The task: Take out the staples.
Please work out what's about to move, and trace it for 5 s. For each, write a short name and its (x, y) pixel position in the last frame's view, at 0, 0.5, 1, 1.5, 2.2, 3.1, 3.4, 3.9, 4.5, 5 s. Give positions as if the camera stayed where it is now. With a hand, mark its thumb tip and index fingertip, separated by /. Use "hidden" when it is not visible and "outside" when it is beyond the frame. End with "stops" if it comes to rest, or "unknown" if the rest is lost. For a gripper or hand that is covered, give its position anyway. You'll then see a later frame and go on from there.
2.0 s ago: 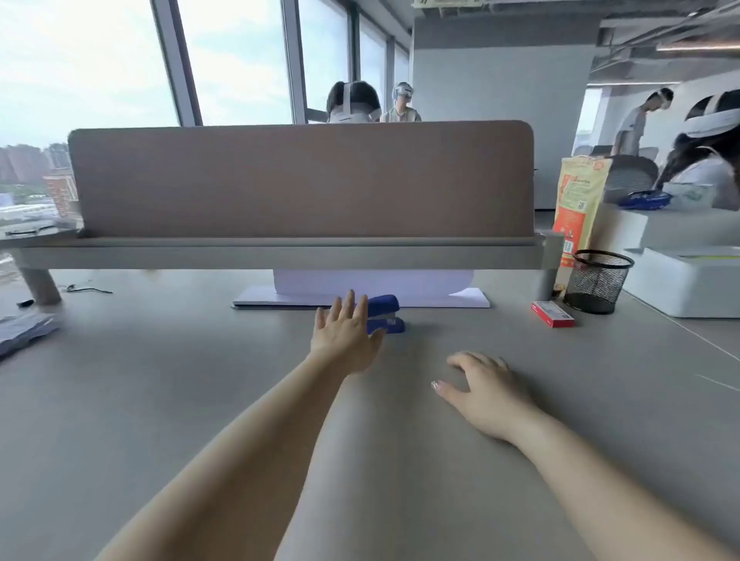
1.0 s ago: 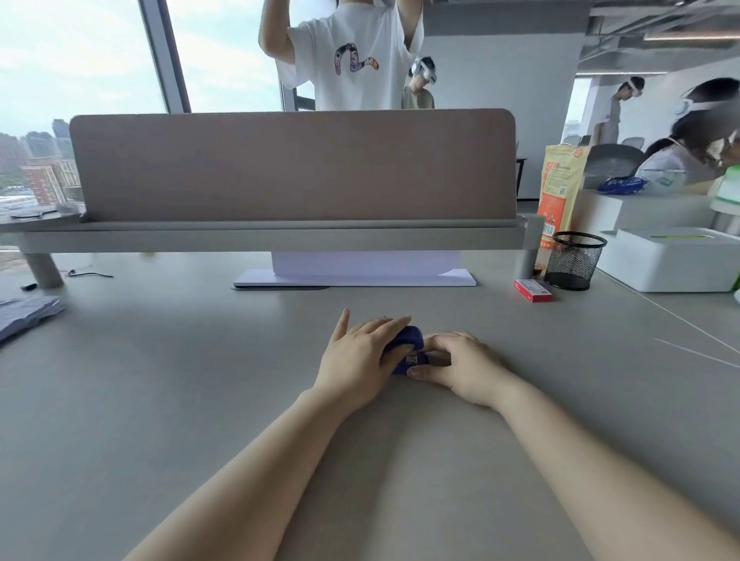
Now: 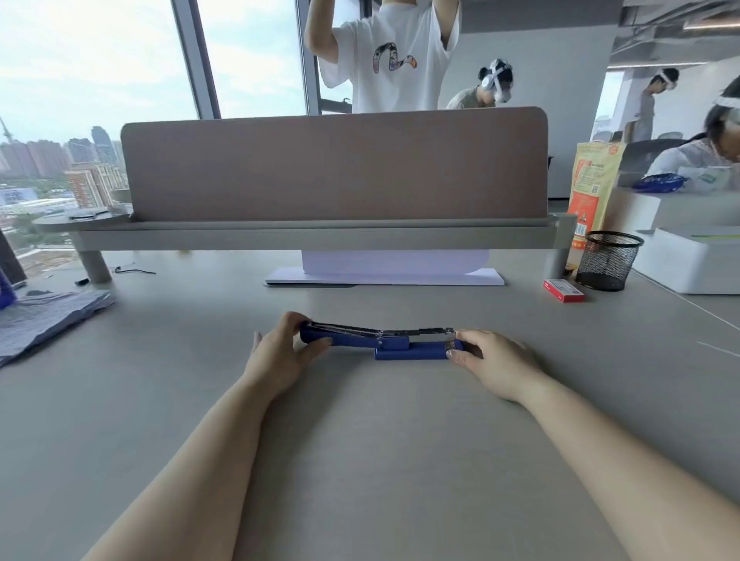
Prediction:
red and white staple box: (564, 290) (564, 290) (564, 290) (564, 288) (612, 360) (605, 367) (606, 366) (588, 379) (578, 376) (578, 374)
left hand: (327, 339)/(310, 326) (339, 324)/(315, 302) (575, 359)/(553, 320) (581, 361)/(555, 333) (591, 374)/(564, 342) (617, 400)/(588, 340) (614, 401)/(584, 341) (598, 392)/(592, 354) (581, 386)/(580, 355) (582, 387)/(582, 353)
right hand: (449, 347)/(450, 344) (457, 350)/(471, 317) (616, 362)/(627, 340) (564, 302)/(570, 278) (624, 387)/(612, 356) (626, 386)/(620, 345) (622, 385)/(624, 349) (613, 397)/(616, 358) (650, 396)/(643, 361) (635, 372)/(623, 365)

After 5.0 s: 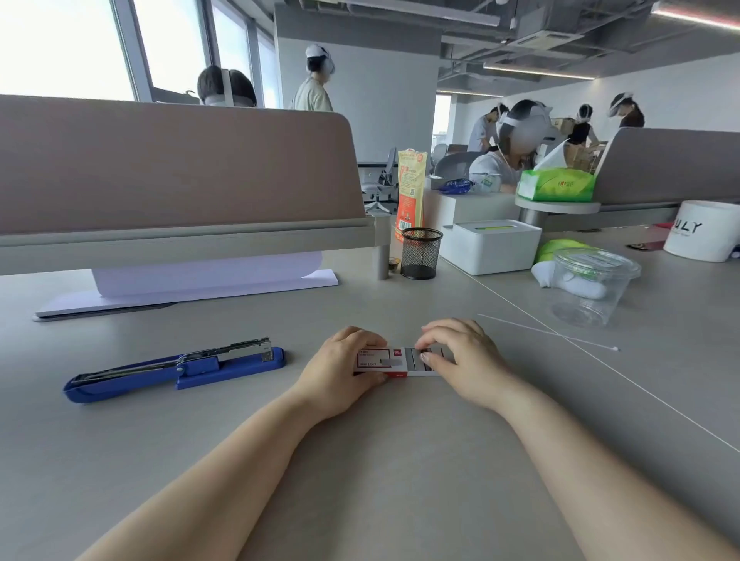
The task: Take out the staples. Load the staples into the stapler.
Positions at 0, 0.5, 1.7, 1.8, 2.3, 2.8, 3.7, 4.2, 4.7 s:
strip of metal staples: hidden hidden (426, 375) (426, 375) (426, 375) (363, 361) (247, 336) (249, 339) (253, 346)
left hand: (384, 373)/(385, 341) (383, 372)/(386, 341) (380, 360)/(375, 340) (379, 360)/(374, 341) (384, 359)/(375, 341) (363, 343)/(354, 321) (205, 357)/(201, 345) (212, 362)/(200, 354) (215, 362)/(204, 353)
right hand: (422, 351)/(415, 346) (422, 345)/(421, 344) (421, 339)/(425, 353) (418, 333)/(412, 349) (409, 310)/(393, 346) (407, 385)/(415, 366) (241, 344)/(239, 320) (233, 348)/(252, 324) (234, 350)/(258, 333)

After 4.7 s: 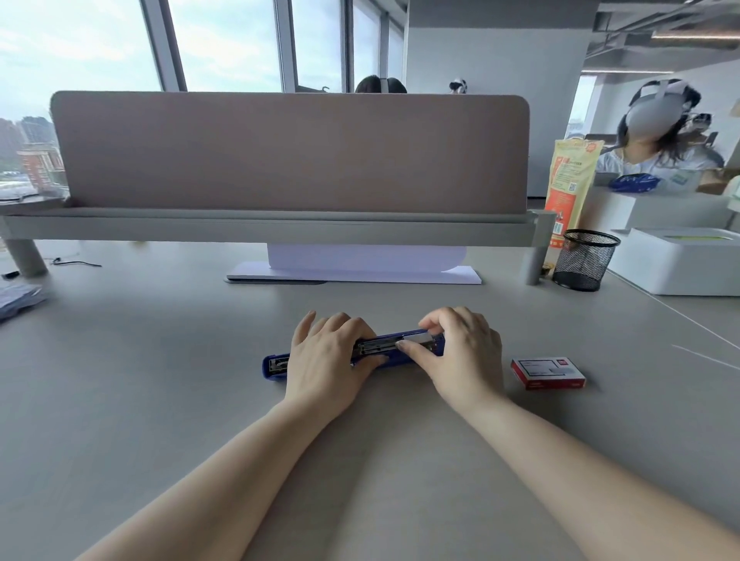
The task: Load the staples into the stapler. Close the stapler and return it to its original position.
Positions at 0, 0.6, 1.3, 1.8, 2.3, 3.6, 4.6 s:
blue stapler: (355, 353) (354, 355) (351, 356) (352, 358) (353, 359) (342, 353) (370, 350)
strip of metal staples: (416, 338) (404, 338) (397, 340) (397, 343) (383, 348) hidden hidden
left hand: (382, 347)/(371, 336) (377, 342)/(369, 332) (374, 344)/(368, 333) (376, 349)/(368, 338) (377, 351)/(371, 339) (329, 341)/(271, 307) (330, 308)/(317, 266)
right hand: (400, 339)/(422, 325) (404, 337)/(421, 339) (410, 334)/(413, 327) (414, 333)/(409, 323) (405, 343)/(403, 308) (409, 337)/(431, 315) (417, 352)/(437, 320)

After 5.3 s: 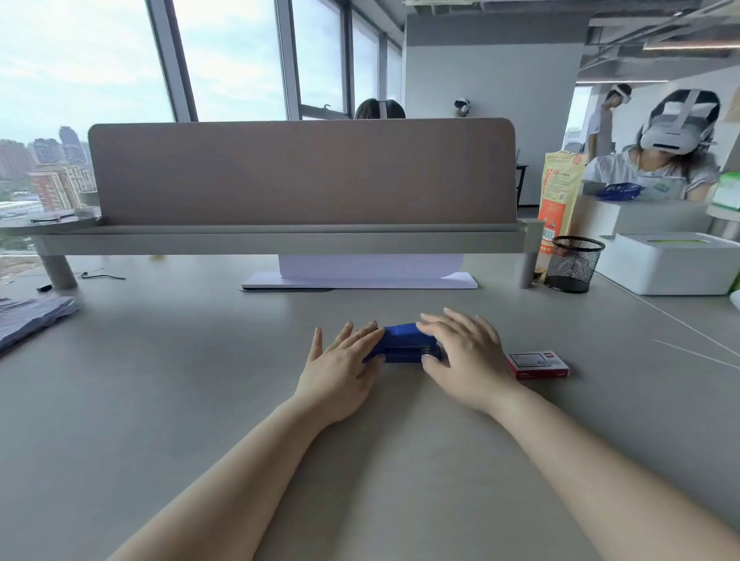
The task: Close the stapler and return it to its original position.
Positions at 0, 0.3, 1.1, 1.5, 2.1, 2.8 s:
blue stapler: (400, 344) (402, 343) (406, 342) (417, 331) (417, 285) (418, 282)
red and white staple box: (538, 364) (538, 364) (525, 365) (514, 353) (464, 297) (457, 292)
left hand: (379, 350)/(383, 318) (384, 357)/(383, 319) (416, 373)/(398, 323) (428, 357)/(410, 314) (427, 301)/(412, 274) (426, 297)/(413, 270)
right hand: (426, 352)/(416, 322) (431, 350)/(416, 318) (532, 376)/(522, 362) (531, 368)/(515, 349) (467, 302)/(464, 299) (461, 297)/(459, 289)

